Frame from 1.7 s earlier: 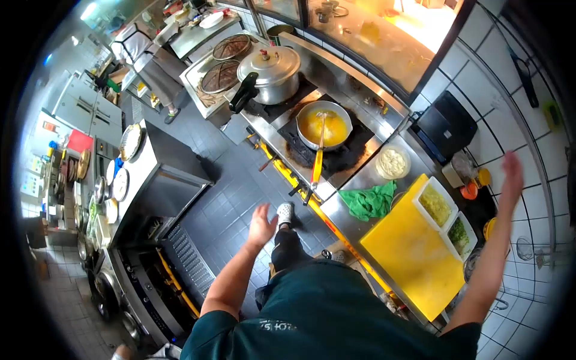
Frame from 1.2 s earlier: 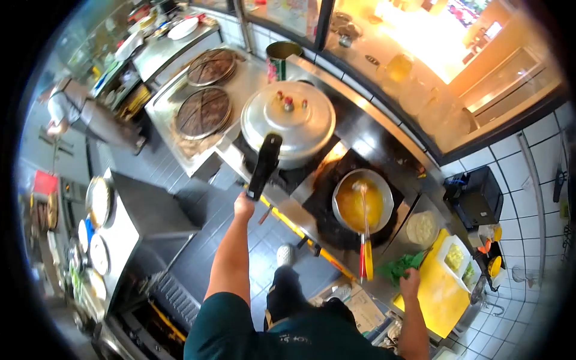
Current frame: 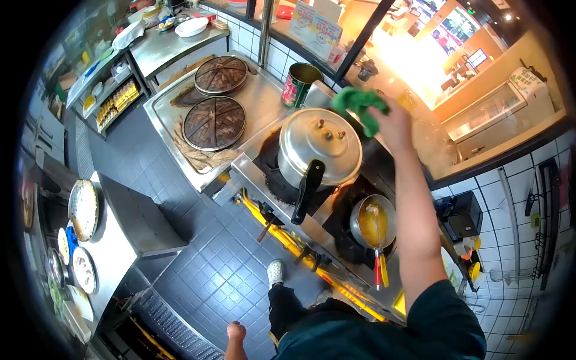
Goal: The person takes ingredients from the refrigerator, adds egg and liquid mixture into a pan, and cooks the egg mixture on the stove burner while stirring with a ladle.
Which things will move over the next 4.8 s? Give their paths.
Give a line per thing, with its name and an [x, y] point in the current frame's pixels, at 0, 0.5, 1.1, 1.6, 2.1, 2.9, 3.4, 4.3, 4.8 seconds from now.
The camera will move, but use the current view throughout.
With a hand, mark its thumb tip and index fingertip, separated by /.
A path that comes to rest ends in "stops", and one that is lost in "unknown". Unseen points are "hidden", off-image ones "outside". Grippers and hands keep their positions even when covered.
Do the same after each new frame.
green cloth: [358, 106] [353, 187] [322, 128] [480, 97] [473, 272] [399, 287] stops
metal ladle with yellow handle: [381, 248] [381, 248] [381, 248] [381, 248] [381, 248] [381, 248] [396, 264] [394, 255] [365, 232]
left hand: [241, 325]/[240, 324] [246, 313]/[245, 311] [243, 325]/[242, 324] [245, 316]/[245, 315] [257, 306]/[255, 305] [388, 288]/[403, 274] [398, 294]/[402, 291] [397, 278]/[401, 272] [375, 247]/[374, 241]
right hand: [368, 112]/[373, 101] [358, 190]/[367, 176] [336, 131]/[341, 114] [482, 138]/[507, 126] [480, 287]/[491, 276] [417, 315]/[421, 306] [397, 297]/[396, 290] [385, 276]/[378, 277] [386, 273]/[379, 280]

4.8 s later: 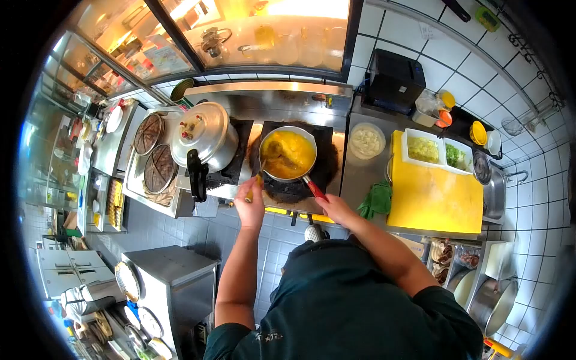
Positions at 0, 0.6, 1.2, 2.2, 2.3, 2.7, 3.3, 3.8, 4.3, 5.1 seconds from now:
metal ladle with yellow handle: [260, 173] [291, 177] [275, 173] [282, 176] [287, 185] [295, 178] [310, 181] stops
left hand: [257, 183]/[257, 178] [285, 206]/[289, 197] [277, 192]/[277, 183] [289, 212]/[291, 203] [296, 218]/[297, 212] [308, 208]/[310, 205] [384, 226]/[388, 205] [416, 239]/[422, 212] stops
right hand: [316, 197]/[322, 207] [316, 198]/[323, 206] [318, 198]/[326, 203] [320, 197]/[326, 203] [321, 198]/[327, 201] [375, 223]/[377, 222] [414, 280]/[412, 281] [463, 267]/[460, 266] [466, 262]/[464, 263] [439, 279]/[441, 281]

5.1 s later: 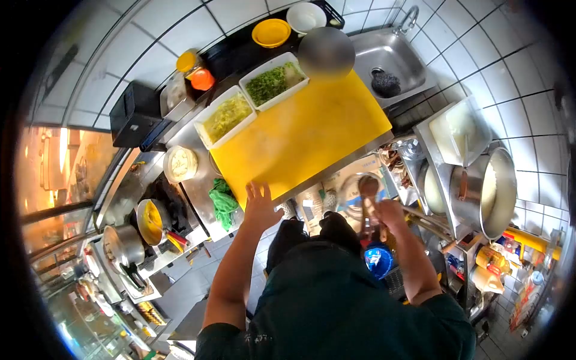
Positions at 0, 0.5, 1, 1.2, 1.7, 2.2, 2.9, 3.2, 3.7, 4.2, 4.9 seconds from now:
clear glass bowl with handle: [362, 196] [263, 163] [264, 164] [264, 164] [267, 161] [370, 103] [392, 7] [336, 98] [260, 167] stops
dark wooden spoon: [364, 202] [261, 168] [253, 169] [252, 163] [260, 161] [360, 100] [400, 22] [333, 100] [257, 165] [251, 171] [251, 171]
pair of wooden spoons: [372, 200] [273, 168] [269, 168] [308, 166] [407, 157] [409, 150] hidden hidden hidden hidden hidden
left hand: [281, 210]/[264, 184] [251, 192]/[252, 182] [247, 194]/[243, 179] [247, 195]/[243, 181] [278, 186]/[272, 183] [369, 126]/[362, 125] [386, 8]/[400, 6] [344, 121]/[339, 109] [269, 193]/[260, 188] [245, 200]/[237, 179] [223, 220]/[223, 214]
right hand: [373, 212]/[380, 212] [280, 173]/[282, 183] [266, 189]/[269, 197] [303, 198]/[305, 200] [403, 158]/[402, 164] [409, 151]/[409, 150] [404, 174]/[403, 175] [380, 167]/[378, 171] [308, 113]/[312, 106] [302, 105]/[311, 94] [286, 165]/[296, 150]

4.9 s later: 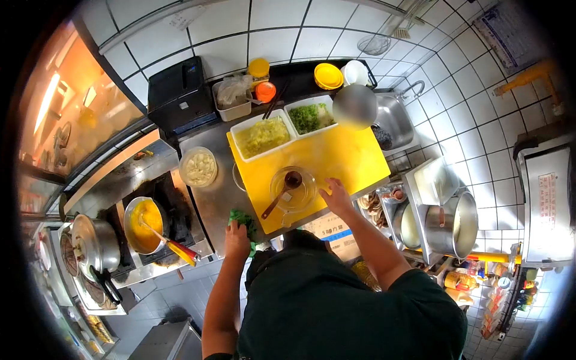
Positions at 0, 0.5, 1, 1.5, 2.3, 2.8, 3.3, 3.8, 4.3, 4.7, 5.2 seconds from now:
metal ladle with yellow handle: [166, 241] [166, 241] [166, 241] [166, 241] [166, 241] [166, 241] [154, 236] [159, 243] stops
blue and black long gas lighter: outside outside outside outside outside outside outside outside outside outside [121, 51]
left hand: [243, 236]/[245, 229] [257, 241]/[246, 225] [224, 283]/[200, 282] [199, 288]/[184, 285] [189, 280]/[181, 278] [183, 275]/[169, 266] [185, 265]/[175, 254] [186, 270]/[174, 262] [189, 268]/[169, 263] [189, 284]/[168, 281] [180, 293]/[165, 295]
right hand: [321, 191]/[327, 180] [333, 172]/[337, 159] [305, 162]/[302, 144] [203, 236]/[202, 239] [168, 249]/[174, 259] [169, 244]/[171, 257] [171, 254]/[174, 253] [140, 17]/outside outside unknown

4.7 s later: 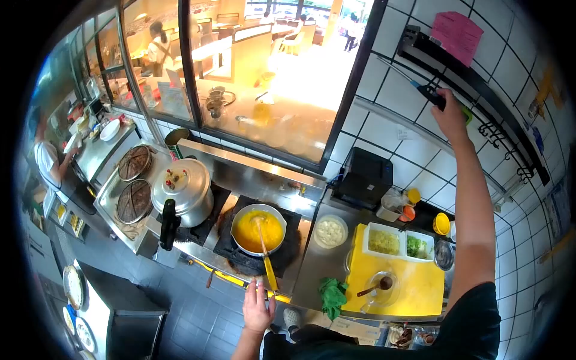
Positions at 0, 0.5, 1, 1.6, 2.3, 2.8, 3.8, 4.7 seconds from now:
blue and black long gas lighter: [422, 89] [404, 137] [309, 286] [291, 279] [284, 276] [292, 279] [339, 244] [423, 85]
left hand: [273, 299]/[261, 283] [245, 298]/[228, 288] [248, 286]/[246, 280] [241, 282]/[244, 285] stops
right hand: [434, 105]/[439, 90] [415, 159]/[414, 143] [315, 293]/[319, 293] [294, 281]/[298, 278] [288, 280]/[294, 280] [288, 280]/[292, 277] [344, 259]/[350, 241] [430, 98]/[439, 84]

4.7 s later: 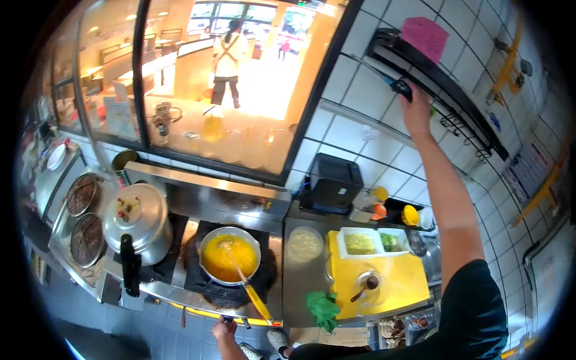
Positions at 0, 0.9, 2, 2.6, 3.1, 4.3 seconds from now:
blue and black long gas lighter: [394, 84] [386, 95] [386, 95] [386, 95] [386, 95] hidden
left hand: [219, 315]/[225, 316] [221, 316]/[224, 318] [221, 316]/[225, 318] [222, 316]/[225, 317] [222, 316]/[228, 318] [228, 325]/[221, 321]
right hand: [400, 96]/[409, 83] [391, 120]/[400, 95] [398, 206]/[395, 191] [381, 228]/[373, 213] [362, 242]/[356, 228] [330, 267]/[324, 253]

